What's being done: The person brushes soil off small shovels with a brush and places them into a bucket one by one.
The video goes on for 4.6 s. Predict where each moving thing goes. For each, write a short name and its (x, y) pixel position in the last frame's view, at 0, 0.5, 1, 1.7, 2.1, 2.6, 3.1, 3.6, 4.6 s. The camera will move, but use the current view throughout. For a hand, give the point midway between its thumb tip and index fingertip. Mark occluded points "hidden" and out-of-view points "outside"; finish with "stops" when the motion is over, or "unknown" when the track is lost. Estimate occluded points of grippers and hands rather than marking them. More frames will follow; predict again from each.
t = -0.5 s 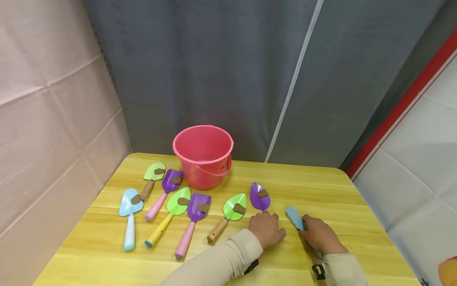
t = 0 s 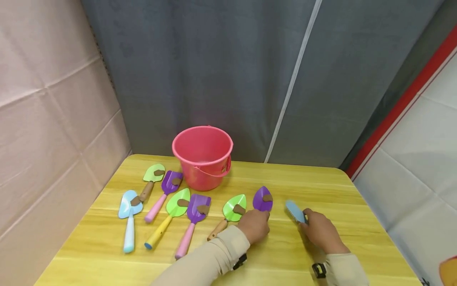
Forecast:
light blue brush: (302, 218) (290, 208) (269, 208) (262, 215) (271, 206) (265, 213) (266, 211) (271, 205) (262, 213)
purple pointed shovel with pink handle: (261, 208) (246, 206) (237, 208) (236, 211) (238, 215) stops
left hand: (265, 227) (246, 225) (235, 224) (233, 227) (233, 232) stops
right hand: (303, 221) (288, 208) (268, 209) (261, 215) (270, 209) (264, 214) (266, 213) (270, 209) (264, 214)

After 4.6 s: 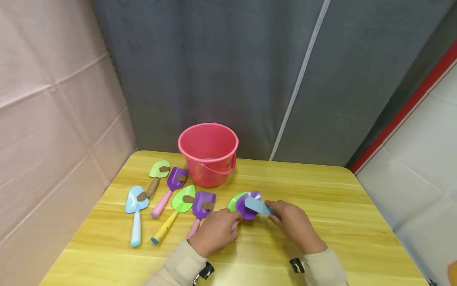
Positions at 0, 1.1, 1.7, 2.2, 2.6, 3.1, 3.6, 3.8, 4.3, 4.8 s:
light blue brush: (268, 211) (268, 207) (273, 203) (268, 209) (272, 203) (274, 201) (269, 205) (272, 200) (269, 206) (265, 208)

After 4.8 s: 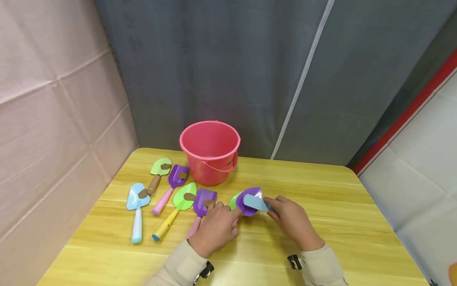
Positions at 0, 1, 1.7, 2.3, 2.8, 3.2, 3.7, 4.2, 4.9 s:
light blue brush: (266, 207) (271, 202) (275, 199) (271, 202) (269, 208) (274, 201) (275, 202) (284, 197) (283, 196)
right hand: (267, 207) (271, 202) (275, 200) (271, 203) (269, 206) (274, 202) (273, 204) (284, 198) (284, 197)

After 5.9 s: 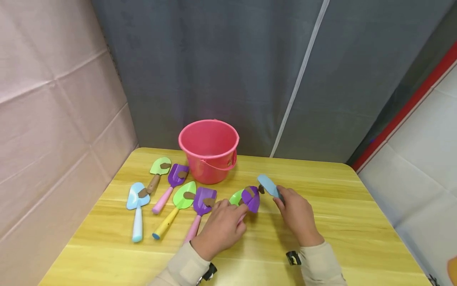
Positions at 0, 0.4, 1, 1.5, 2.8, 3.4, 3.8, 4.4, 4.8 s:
light blue brush: (277, 195) (267, 200) (263, 200) (265, 197) (264, 199) (266, 195) (275, 192) (272, 195) (270, 198)
right hand: (274, 196) (266, 200) (263, 199) (265, 197) (264, 198) (266, 195) (273, 194) (270, 196) (268, 199)

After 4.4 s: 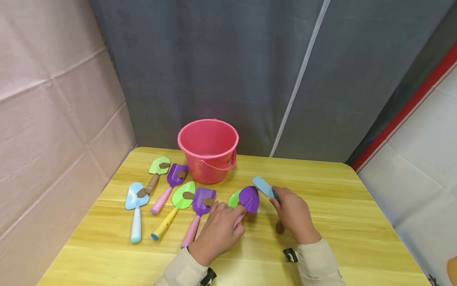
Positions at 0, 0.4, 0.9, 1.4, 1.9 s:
light blue brush: (272, 195) (269, 198) (263, 200) (282, 193) (280, 195)
purple pointed shovel with pink handle: (245, 205) (245, 205) (245, 205) (222, 162) (207, 150)
left hand: (239, 224) (240, 222) (241, 221) (217, 171) (198, 143)
right hand: (270, 196) (267, 199) (263, 199) (280, 194) (279, 196)

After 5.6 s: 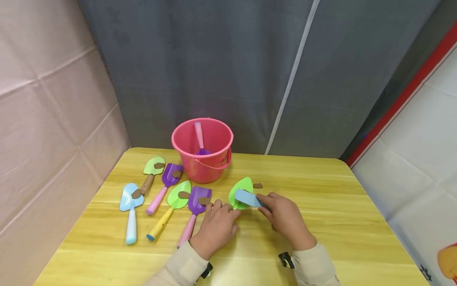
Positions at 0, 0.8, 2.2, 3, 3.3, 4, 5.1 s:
light blue brush: (258, 204) (262, 205) (268, 196) (262, 207) (267, 200) (269, 195) (267, 201)
green pointed shovel with wooden handle: (236, 204) (238, 210) (237, 211) (238, 211) (239, 214) (240, 213) (240, 217)
left hand: (236, 221) (236, 225) (235, 228) (235, 229) (237, 232) (236, 231) (237, 235)
right hand: (258, 204) (261, 206) (266, 199) (263, 206) (267, 201) stops

